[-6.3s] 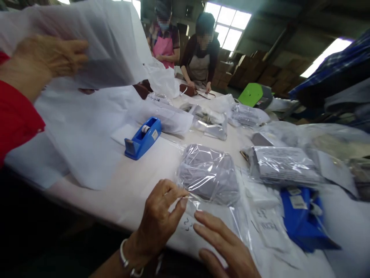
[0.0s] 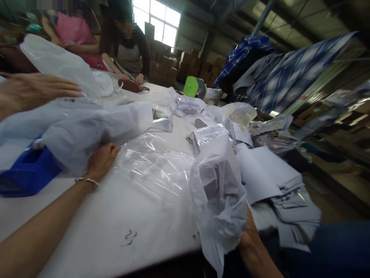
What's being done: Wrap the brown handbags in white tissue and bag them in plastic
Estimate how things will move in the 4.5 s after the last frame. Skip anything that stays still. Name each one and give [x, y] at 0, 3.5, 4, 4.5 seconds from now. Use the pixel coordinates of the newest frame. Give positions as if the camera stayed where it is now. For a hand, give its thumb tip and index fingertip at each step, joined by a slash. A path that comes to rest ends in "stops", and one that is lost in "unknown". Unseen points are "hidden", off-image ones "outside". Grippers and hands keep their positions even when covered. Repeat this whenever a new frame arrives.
clear plastic bag: [155, 166] [105, 175] stops
brown handbag wrapped in white tissue: [219, 197] hidden [157, 203] [170, 175]

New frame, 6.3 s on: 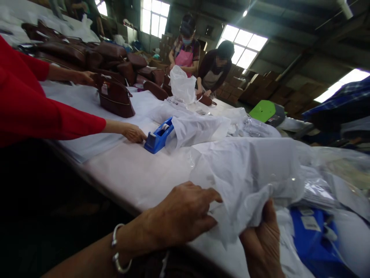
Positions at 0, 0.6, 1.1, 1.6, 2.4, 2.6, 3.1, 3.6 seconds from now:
brown handbag wrapped in white tissue: [246, 181] [218, 189] [221, 186] [225, 187] [223, 182] [221, 182] [223, 184] [224, 183]
small paper tag: hidden [165, 198] [166, 198] [184, 195] [185, 176] [178, 173] [209, 171] [209, 174]
left hand: [213, 219]/[219, 206] [171, 191]/[178, 185] [170, 189]/[174, 179] [189, 183]/[187, 184] [185, 176]/[181, 175] [179, 172]/[176, 170] [214, 164]/[211, 164] [209, 167]/[207, 166]
right hand: [266, 197]/[254, 187] [238, 225]/[224, 218] [191, 190]/[188, 185] [192, 190]/[189, 186] [212, 211]/[214, 185] [210, 207]/[212, 183] [217, 177]/[216, 166] [217, 173]/[213, 165]

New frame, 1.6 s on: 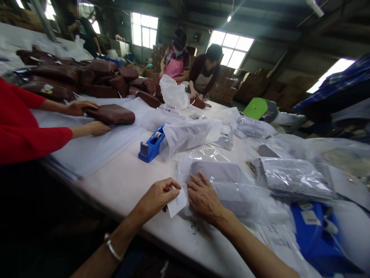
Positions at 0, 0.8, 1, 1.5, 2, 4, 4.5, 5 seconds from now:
brown handbag wrapped in white tissue: [220, 189] [217, 185] [215, 185] [216, 187] [218, 186] [224, 180] hidden hidden
small paper tag: [177, 202] [176, 183] [170, 180] [202, 176] [202, 179] [202, 166] hidden hidden
left hand: [181, 190]/[180, 191] [176, 183]/[173, 182] [170, 179]/[169, 178] [205, 168]/[203, 168] [202, 171]/[200, 171] [220, 190]/[225, 169] unknown
right hand: [187, 197]/[184, 193] [208, 215]/[207, 189] [206, 211]/[206, 187] [210, 181]/[209, 169] [210, 176]/[206, 169] [222, 167]/[219, 157] [275, 182]/[282, 171] outside

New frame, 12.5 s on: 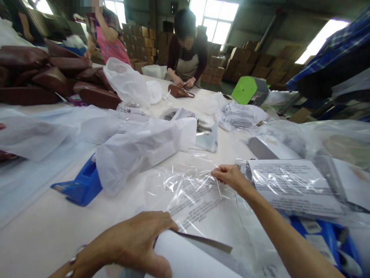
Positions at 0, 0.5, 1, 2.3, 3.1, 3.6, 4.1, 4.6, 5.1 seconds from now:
clear plastic bag: [194, 197] [221, 161] [201, 158] [217, 162] [196, 174] [199, 162] [195, 164] [200, 168] [226, 146]
brown handbag wrapped in white tissue: [130, 270] hidden hidden [154, 220] [154, 220] [154, 220] [154, 220] [154, 220] hidden
narrow cardboard strip: [203, 241] [205, 233] [207, 221] stops
white cardboard sheet: [191, 260] hidden hidden [196, 239] stops
right hand: [213, 170]/[217, 175] [256, 146]/[255, 153] [227, 151]/[229, 154] [246, 191]/[236, 186] [234, 209]/[236, 211] [238, 191]/[238, 192] [234, 201]/[233, 195] [233, 197]/[229, 196] [234, 178]/[238, 161]

